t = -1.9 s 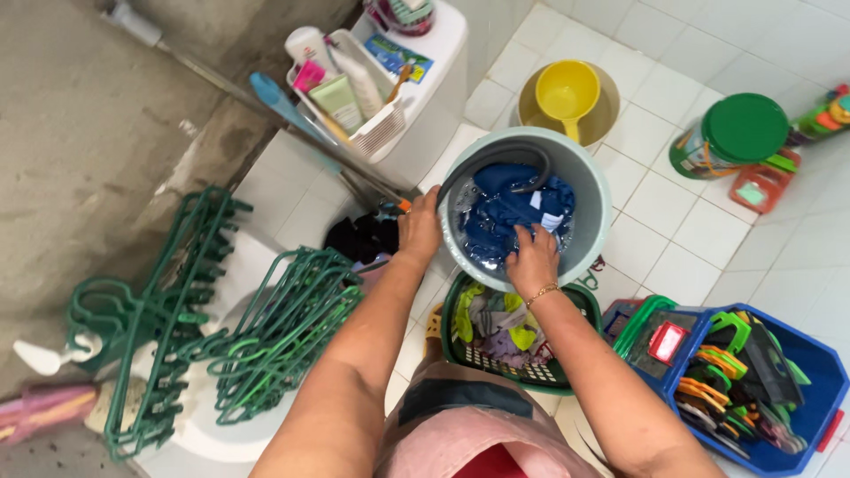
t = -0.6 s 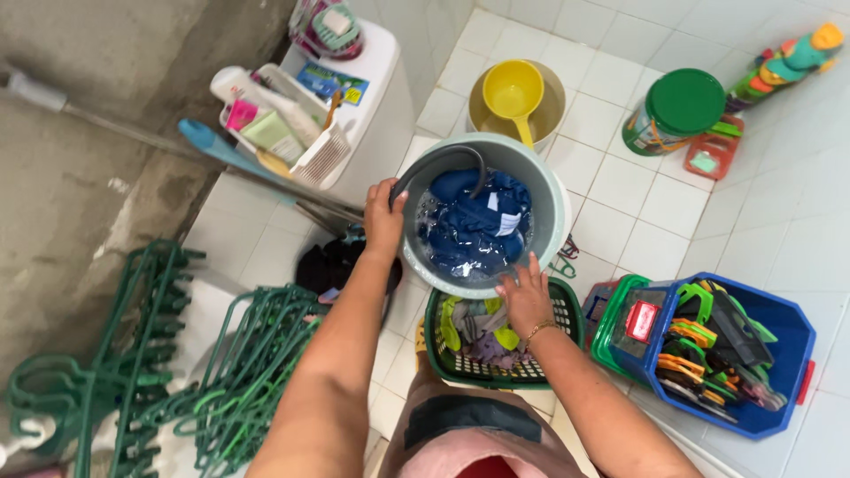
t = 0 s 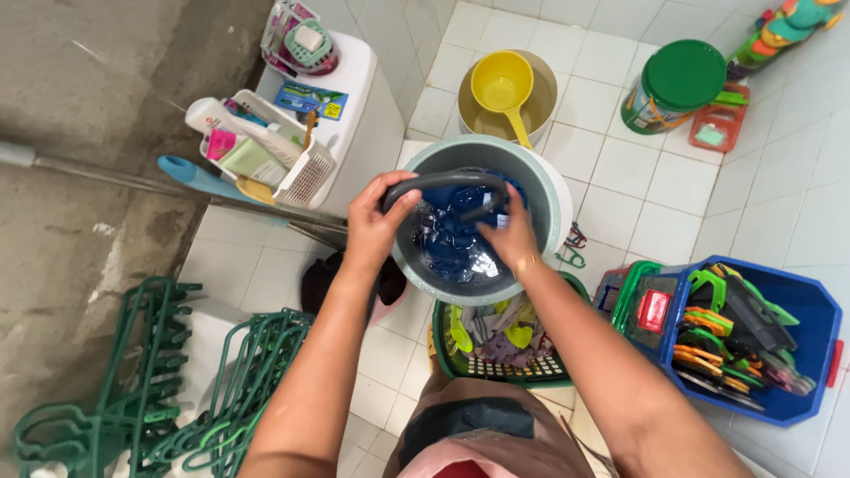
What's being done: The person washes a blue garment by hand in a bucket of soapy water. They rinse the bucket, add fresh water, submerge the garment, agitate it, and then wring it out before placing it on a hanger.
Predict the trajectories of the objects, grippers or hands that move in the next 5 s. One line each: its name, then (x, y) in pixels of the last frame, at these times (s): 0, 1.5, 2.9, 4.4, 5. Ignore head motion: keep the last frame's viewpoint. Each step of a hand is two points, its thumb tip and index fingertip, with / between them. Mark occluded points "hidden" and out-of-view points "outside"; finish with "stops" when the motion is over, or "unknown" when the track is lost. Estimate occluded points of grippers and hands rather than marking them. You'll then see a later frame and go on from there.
blue garment with white stripe: (462, 228) (477, 221) (497, 217) (506, 191) (430, 117)
dark gray hose: (401, 190) (412, 195) hidden hidden (404, 372)
left hand: (417, 194)/(414, 179) (488, 245)/(497, 218) (496, 209)/(505, 177) (527, 139)/(515, 128) (354, 42)/(332, 3)
right hand: (483, 225)/(506, 190) (520, 223)/(525, 197) (505, 231)/(526, 202) (490, 251)/(544, 180) (526, 182)/(524, 158)

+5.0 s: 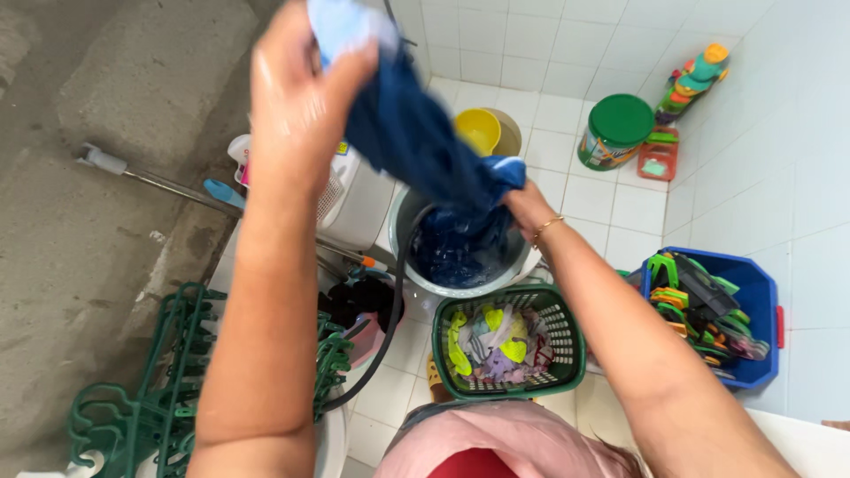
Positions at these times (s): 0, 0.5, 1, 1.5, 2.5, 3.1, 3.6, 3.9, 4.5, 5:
blue garment with white stripe: (414, 133) (443, 190) (470, 129) (496, 157) (497, 185) (490, 225) (480, 227) (489, 209) (570, 319) (613, 383)
left hand: (368, 66)/(354, 44) (409, 176)/(452, 188) (407, 157)/(439, 154) (411, 166)/(458, 170) (505, 214)/(496, 186) (526, 292)/(539, 270) (505, 293)/(509, 269) (448, 191)/(442, 174) (530, 242)/(545, 236) (618, 362)/(606, 373)
right hand: (494, 198)/(491, 180) (456, 207)/(431, 153) (570, 79)/(537, 81) (567, 114)/(520, 109) (478, 125)/(462, 140) (442, 213)/(450, 213) (449, 199)/(447, 204) (568, 149)/(522, 169) (607, 365)/(644, 309) (581, 393)/(605, 373)

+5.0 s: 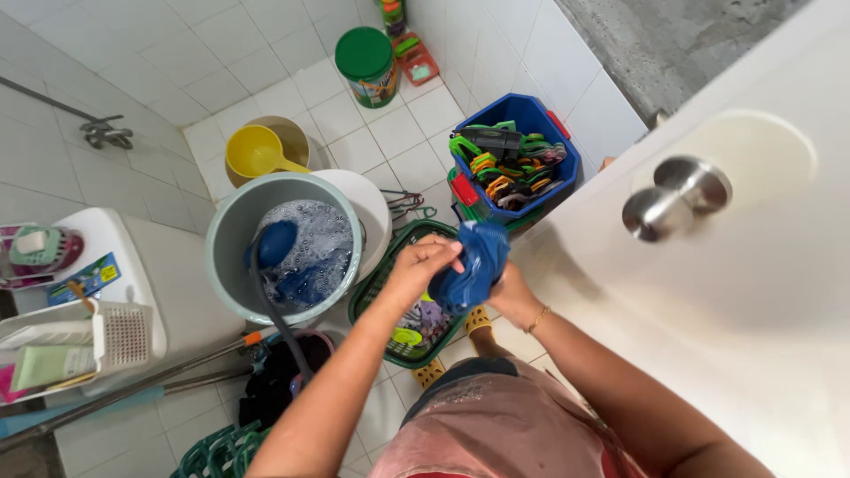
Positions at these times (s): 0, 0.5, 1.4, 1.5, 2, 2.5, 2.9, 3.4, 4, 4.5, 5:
blue garment with white stripe: (471, 266) (478, 274) (487, 278) (485, 275) (462, 278) (425, 298) (434, 284) (473, 228) (367, 216) (428, 199) (481, 316)
black plastic hanger: hidden hidden (500, 127) (500, 112) (331, 144) (287, 250) (278, 236) stops
left hand: (453, 251)/(458, 265) (462, 176)/(466, 170) (520, 144)/(516, 145) (508, 124)/(506, 121) (249, 223)/(255, 219) (238, 326)/(232, 332) (324, 231)/(317, 222) (459, 230)/(455, 185) (370, 248)/(316, 220) (441, 232)/(393, 184) (501, 195)/(494, 185)
right hand: (463, 293)/(468, 263) (475, 300)/(474, 270) (486, 300)/(487, 276) (483, 296)/(484, 273) (462, 302)/(460, 272) (429, 323)/(421, 292) (437, 307)/(433, 278) (469, 252)/(474, 227) (388, 238)/(382, 212) (423, 291)/(436, 226) (487, 335)/(507, 330)

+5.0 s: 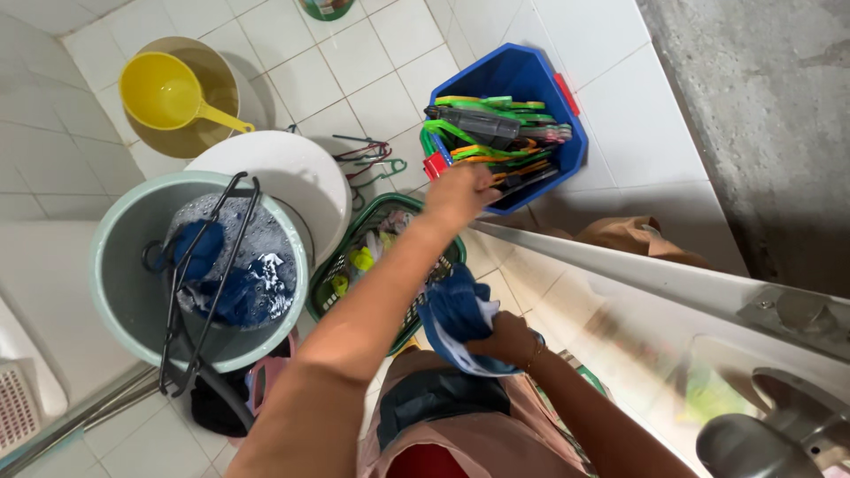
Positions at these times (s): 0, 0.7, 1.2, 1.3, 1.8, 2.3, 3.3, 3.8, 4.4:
blue garment with white stripe: (462, 323) (454, 303) (450, 290) (453, 295) (456, 282) (454, 280) (438, 293) (420, 306) (464, 295)
black plastic hanger: hidden hidden hidden hidden (499, 148) (491, 145) (292, 177) (250, 249) (221, 275)
left hand: (492, 196)/(484, 182) (482, 168)/(472, 161) (462, 164)/(464, 147) (454, 140)/(444, 115) (465, 144)/(462, 135) (452, 150)/(455, 132) (153, 258)/(160, 246) (210, 347)/(209, 354) (443, 193)/(446, 179)
right hand: (469, 349)/(490, 337) (463, 338)/(474, 320) (453, 327)/(466, 311) (455, 329)/(467, 312) (458, 317)/(466, 291) (457, 311)/(463, 286) (442, 319)/(441, 288) (428, 333)/(425, 302) (466, 328)/(465, 295)

